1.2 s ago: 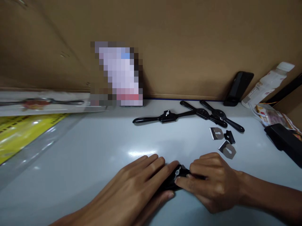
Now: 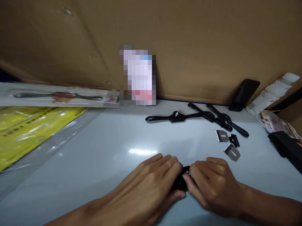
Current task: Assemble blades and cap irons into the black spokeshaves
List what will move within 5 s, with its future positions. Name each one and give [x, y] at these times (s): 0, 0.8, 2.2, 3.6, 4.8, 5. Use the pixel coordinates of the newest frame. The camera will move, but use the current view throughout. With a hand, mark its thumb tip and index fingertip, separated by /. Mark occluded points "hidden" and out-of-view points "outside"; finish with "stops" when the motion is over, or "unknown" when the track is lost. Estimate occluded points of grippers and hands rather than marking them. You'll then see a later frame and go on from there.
black spokeshave: [182, 179] [187, 179] [185, 178] [187, 179] stops
right hand: [187, 173]/[192, 186] [211, 150]/[216, 168] [187, 189]/[194, 182] [195, 191]/[200, 177] [194, 192]/[199, 177] [195, 194]/[198, 177]

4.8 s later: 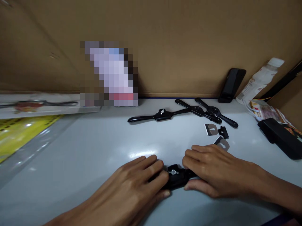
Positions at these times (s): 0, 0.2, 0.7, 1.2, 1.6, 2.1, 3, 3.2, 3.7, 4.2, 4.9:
black spokeshave: [175, 177] [175, 177] [173, 178] [173, 178] [176, 181] [175, 182] [176, 180] [175, 180] [170, 160] [159, 129] [159, 125]
black spokeshave: [198, 111] [198, 111] [198, 111] [198, 111] [198, 111] [198, 111] [198, 111] [198, 111] [198, 111] [198, 111] [206, 114]
left hand: [170, 183]/[163, 193] [171, 185]/[162, 191] [172, 184]/[163, 190] [171, 183]/[164, 189] [167, 181]/[162, 186] [161, 175]/[163, 185] [169, 188]/[171, 179] [167, 187]/[169, 182] [162, 164]/[168, 154] [146, 135]/[151, 123] [143, 130]/[149, 128]
right hand: [183, 189]/[188, 174] [183, 191]/[187, 174] [180, 187]/[184, 182] [183, 184]/[184, 183] [184, 199]/[187, 175] [189, 195]/[189, 174] [192, 180]/[184, 174] [191, 179]/[182, 172] [200, 132]/[197, 129] [212, 113]/[212, 115] [217, 123]/[215, 121]

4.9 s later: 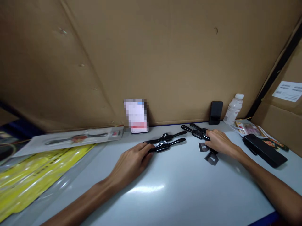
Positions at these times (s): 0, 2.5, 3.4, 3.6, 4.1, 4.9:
black spokeshave: [198, 134] [171, 182] [170, 181] [172, 180] [173, 180] [174, 184]
slotted steel blade: [203, 147] [203, 147] [196, 152] [188, 155] [175, 173] [175, 179]
left hand: [151, 151]/[154, 150] [160, 191]/[169, 178] [156, 185]/[157, 190] [158, 182]/[158, 192] [161, 183]/[159, 191] [163, 183]/[160, 191]
right hand: [208, 141]/[207, 140] [200, 148]/[200, 142] [199, 156]/[194, 148] [192, 155]/[188, 148] [180, 170]/[177, 170] [181, 176]/[175, 178]

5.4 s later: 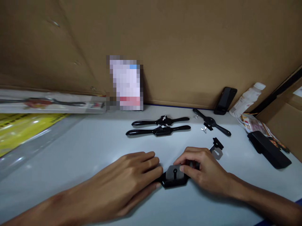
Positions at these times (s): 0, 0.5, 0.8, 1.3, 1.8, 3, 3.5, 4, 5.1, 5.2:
black cap iron: [218, 143] [218, 143] [218, 143] [217, 143] [210, 136] [175, 177] stops
silver thumb screw: [204, 130] [204, 130] [204, 130] [204, 130] [204, 130] [204, 130] [205, 137] [206, 145] [175, 170] hidden
left hand: [159, 177]/[155, 186] [157, 178]/[156, 183] [158, 176]/[158, 182] [151, 176]/[159, 176] [158, 177]/[155, 184] [157, 177]/[156, 184] [158, 176]/[156, 184] [159, 178]/[157, 185] [162, 177]/[158, 182] [162, 177]/[156, 182]
right hand: [182, 167]/[172, 169] [181, 167]/[173, 169] [186, 160]/[179, 162] [217, 141]/[222, 142] [207, 141]/[204, 135] [209, 127]/[206, 129] [205, 132]/[202, 134] [209, 143]/[202, 146] [178, 166]/[168, 174] [179, 167]/[167, 176]

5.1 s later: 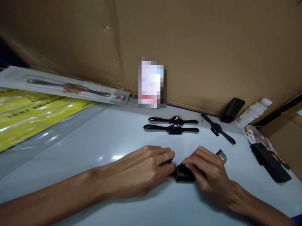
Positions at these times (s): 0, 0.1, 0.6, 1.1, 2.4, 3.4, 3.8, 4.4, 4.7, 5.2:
left hand: [172, 171]/[167, 176] [172, 171]/[166, 176] [169, 170]/[164, 179] [172, 172]/[165, 181] [172, 172]/[175, 174] [173, 172]/[175, 174] [174, 172]/[174, 174] [173, 172]/[173, 175] [172, 171]/[186, 163] [167, 170]/[185, 165]
right hand: [189, 162]/[179, 169] [190, 164]/[178, 171] [188, 165]/[178, 172] [186, 166]/[180, 173] [186, 170]/[191, 177] [197, 174]/[190, 178] [197, 174]/[190, 180] [196, 174]/[187, 178] [198, 166]/[188, 168] [199, 167]/[187, 167]

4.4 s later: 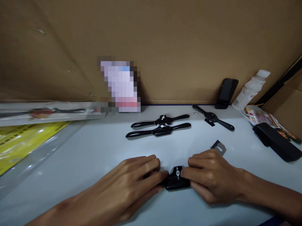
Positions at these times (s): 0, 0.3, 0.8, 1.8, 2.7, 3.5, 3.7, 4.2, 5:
left hand: [160, 180]/[165, 181] [159, 180]/[176, 166] [156, 178]/[176, 168] [158, 180]/[177, 166] [160, 180]/[169, 177] [165, 180]/[160, 188] [165, 179]/[160, 190] [164, 183]/[175, 167] [165, 182]/[171, 171]
right hand: [190, 175]/[181, 181] [192, 165]/[183, 168] [192, 167]/[179, 169] [190, 180]/[182, 186] [176, 175]/[183, 177] [196, 178]/[191, 182] [192, 180]/[191, 183] [201, 175]/[185, 171] [200, 173]/[186, 174]

